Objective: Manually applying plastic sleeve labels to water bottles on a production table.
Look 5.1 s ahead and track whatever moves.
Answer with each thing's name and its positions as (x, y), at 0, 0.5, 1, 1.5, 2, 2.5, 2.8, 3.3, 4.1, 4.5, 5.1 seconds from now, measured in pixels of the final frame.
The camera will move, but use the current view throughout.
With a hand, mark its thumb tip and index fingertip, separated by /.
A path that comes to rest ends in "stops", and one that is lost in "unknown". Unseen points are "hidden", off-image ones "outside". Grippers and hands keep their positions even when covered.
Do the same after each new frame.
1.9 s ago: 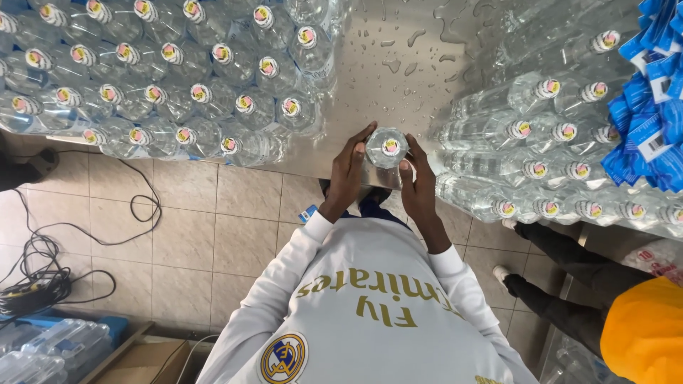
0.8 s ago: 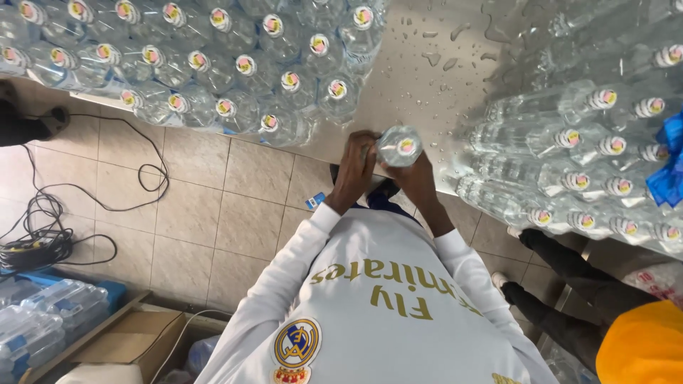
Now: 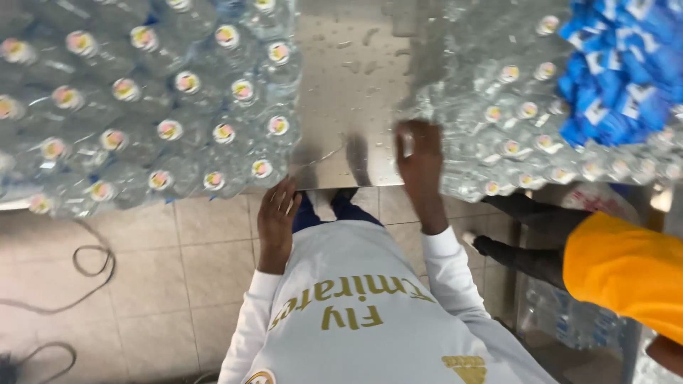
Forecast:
clear water bottle: (472, 119) (436, 130) (400, 158) (418, 151) stops
blue and white sleeve label: hidden hidden hidden hidden (632, 83) (460, 168) (403, 178) (422, 180) (425, 177) (439, 166) (440, 142)
left hand: (275, 197)/(279, 184) (328, 196)/(339, 198) (355, 190)/(362, 191) (408, 196)/(418, 205) (507, 181)/(503, 164) (443, 149)/(445, 153) (387, 126)/(408, 169) (412, 144)/(412, 191) (429, 158)/(419, 152) (439, 188)/(430, 136) (424, 129)/(432, 100)
right hand: (400, 134)/(400, 126) (439, 121)/(458, 125) (405, 149)/(419, 138) (633, 24)/(633, 13) (628, 96)/(667, 68) (482, 136)/(475, 141) (365, 216)/(386, 223) (436, 143)/(441, 170) (434, 177)/(437, 154) (456, 160)/(460, 142) (458, 175)/(443, 176)

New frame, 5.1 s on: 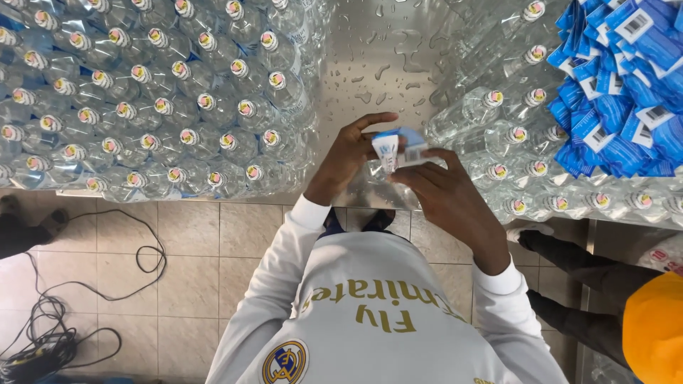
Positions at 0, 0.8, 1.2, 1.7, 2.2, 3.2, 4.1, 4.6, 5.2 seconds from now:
blue and white sleeve label: (397, 148) (387, 155) (391, 153) (391, 156) (391, 154) (378, 184) (374, 184) (374, 187) hidden
left hand: (387, 138)/(396, 112) (383, 159)/(390, 146) (387, 149)/(391, 137) (372, 167)/(383, 142) (375, 150)/(380, 130) (364, 155)/(373, 138) (362, 150)/(376, 137) (363, 148)/(379, 138) (362, 152)/(372, 145)
right hand: (411, 179)/(390, 177) (395, 194)/(386, 188) (399, 178)/(392, 172) (405, 171)/(407, 156) (406, 171)/(412, 145) (398, 175)/(406, 150) (399, 175)/(407, 150) (404, 177)/(405, 155) (376, 188)/(407, 158)

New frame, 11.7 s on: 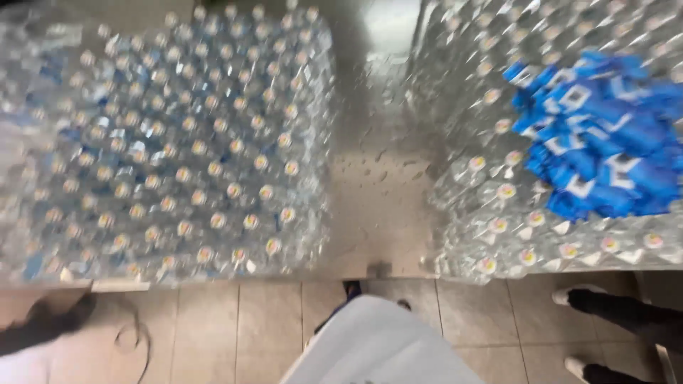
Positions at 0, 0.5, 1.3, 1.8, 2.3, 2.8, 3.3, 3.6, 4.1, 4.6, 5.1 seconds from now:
clear water bottle: (470, 261) (470, 261) (470, 261) (412, 241) (373, 212) (385, 200) stops
blue and white sleeve label: hidden hidden hidden hidden hidden (514, 177) (411, 220) (403, 239) (399, 229) (395, 219) (383, 218)

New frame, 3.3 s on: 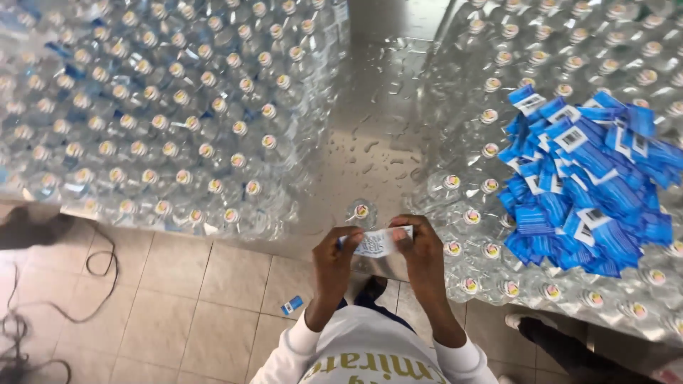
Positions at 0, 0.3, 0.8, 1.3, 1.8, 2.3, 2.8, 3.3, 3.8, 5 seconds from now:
blue and white sleeve label: (377, 242) (367, 257) (364, 247) (361, 237) (351, 233) (369, 247) (361, 229) (362, 211) (364, 207) hidden
left hand: (364, 232)/(363, 228) (362, 238)/(363, 233) (348, 234)/(362, 243) (368, 237)/(361, 223) (366, 221)/(361, 221) (350, 243)/(352, 237) (353, 198)/(354, 216) (362, 199)/(361, 198) (348, 212)/(363, 192) (345, 211)/(349, 194)
right hand: (396, 230)/(394, 225) (369, 246)/(380, 256) (364, 251)/(371, 257) (384, 211)/(385, 213) (362, 236)/(364, 230) (397, 237)/(401, 235) (380, 234)/(386, 213) (364, 235)/(363, 234) (376, 211)/(374, 196) (378, 217)/(382, 197)

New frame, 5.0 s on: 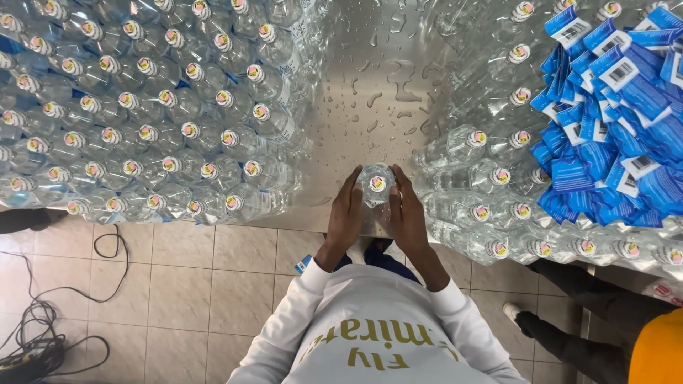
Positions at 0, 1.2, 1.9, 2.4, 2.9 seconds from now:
left hand: (357, 185)/(358, 164) (349, 192)/(353, 190) stops
right hand: (394, 188)/(396, 165) (384, 202)/(392, 170) (365, 205)/(404, 164) stops

